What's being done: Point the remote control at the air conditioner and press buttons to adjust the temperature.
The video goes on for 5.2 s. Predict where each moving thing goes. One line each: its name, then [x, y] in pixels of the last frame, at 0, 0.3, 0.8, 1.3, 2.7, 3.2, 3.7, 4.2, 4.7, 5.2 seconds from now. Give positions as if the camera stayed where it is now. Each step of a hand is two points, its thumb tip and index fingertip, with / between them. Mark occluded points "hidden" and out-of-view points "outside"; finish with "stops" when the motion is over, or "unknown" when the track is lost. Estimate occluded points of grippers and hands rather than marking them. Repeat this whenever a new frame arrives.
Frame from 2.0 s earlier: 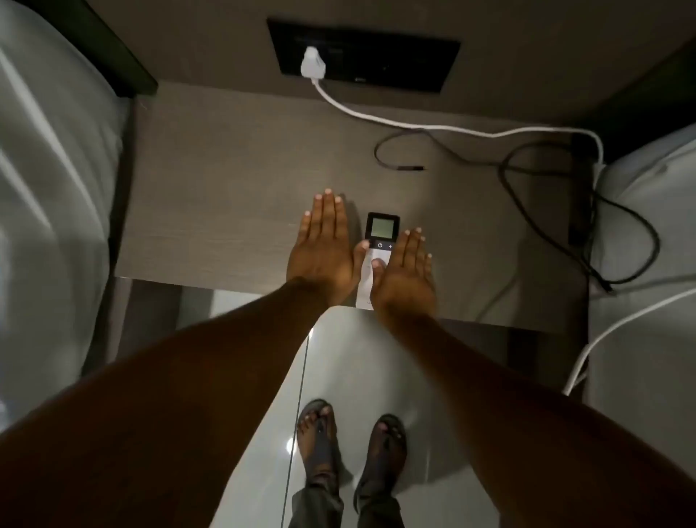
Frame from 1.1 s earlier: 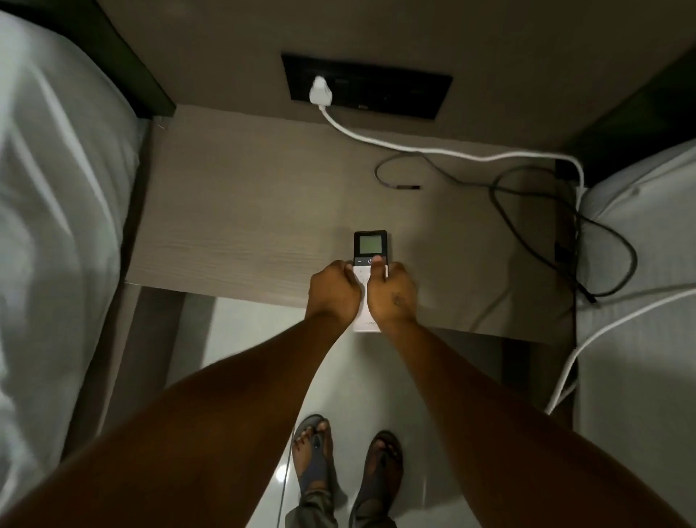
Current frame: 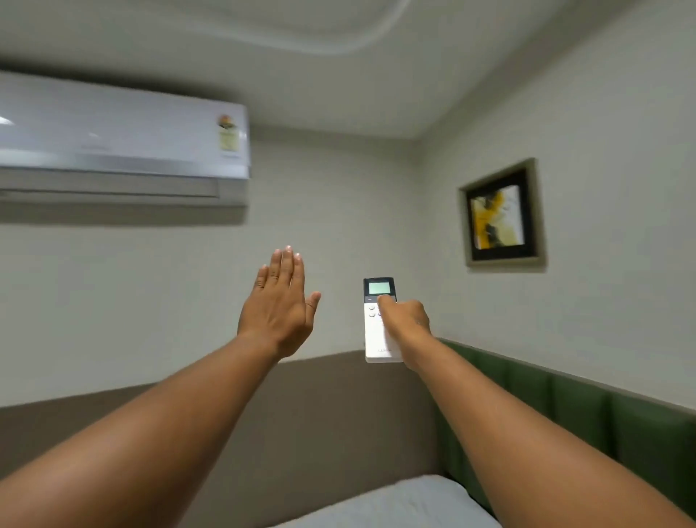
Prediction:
white air conditioner remote with black top: [382, 319] [219, 286] [81, 281] [76, 287] [90, 286] [82, 280] [75, 280] [76, 280] [82, 278] [78, 274]
left hand: [312, 288]/[292, 251] [110, 259]/[77, 205] outside outside outside outside outside outside outside outside
right hand: [384, 303]/[380, 316] [216, 270]/[213, 283] [86, 258]/[80, 280] [82, 266]/[77, 285] [94, 265]/[90, 282] [85, 259]/[82, 277] [77, 257]/[74, 276] [80, 261]/[74, 278] [86, 258]/[83, 275] [83, 255]/[79, 272]

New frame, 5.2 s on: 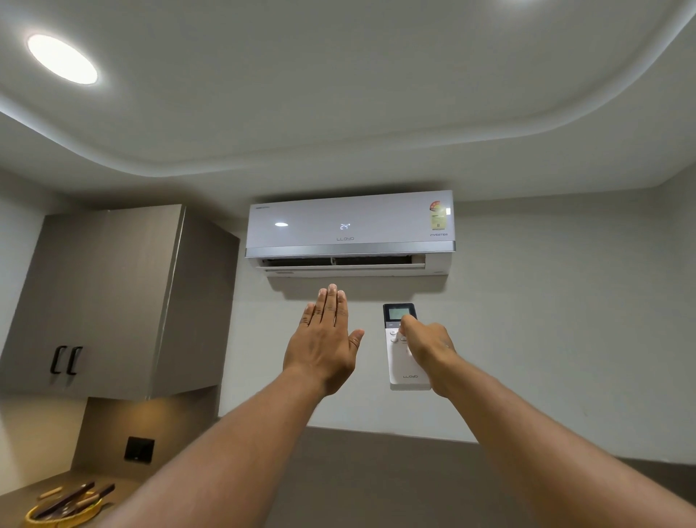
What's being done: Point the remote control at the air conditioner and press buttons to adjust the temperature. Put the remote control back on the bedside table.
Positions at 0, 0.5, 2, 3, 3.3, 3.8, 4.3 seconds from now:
white air conditioner remote with black top: [405, 345] [405, 345] [389, 347] [391, 348] [440, 356] outside hidden
left hand: [357, 327]/[338, 289] [356, 327]/[338, 289] [348, 330]/[329, 292] [350, 332]/[330, 296] [403, 341]/[381, 305] outside unknown
right hand: [405, 331]/[401, 343] [405, 329]/[399, 341] [390, 334]/[385, 345] [367, 333]/[389, 338] [424, 343]/[443, 340] outside unknown

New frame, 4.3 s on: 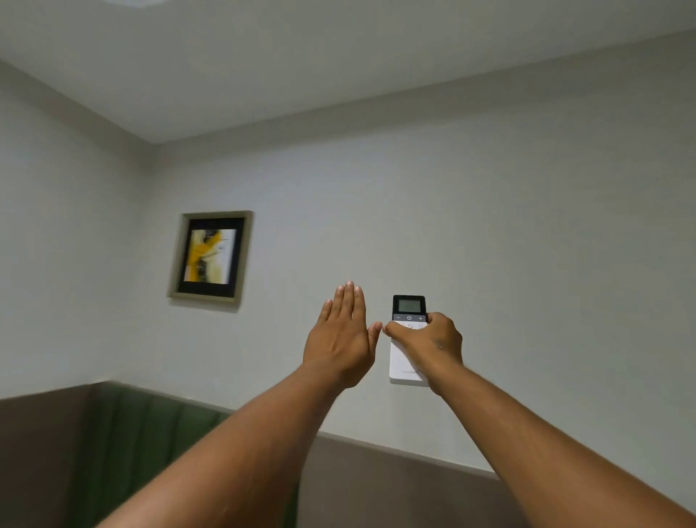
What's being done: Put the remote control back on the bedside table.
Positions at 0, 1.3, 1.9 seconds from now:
white air conditioner remote with black top: [410, 339] outside outside
left hand: [381, 320]/[359, 286] outside outside
right hand: [390, 324]/[410, 322] outside outside

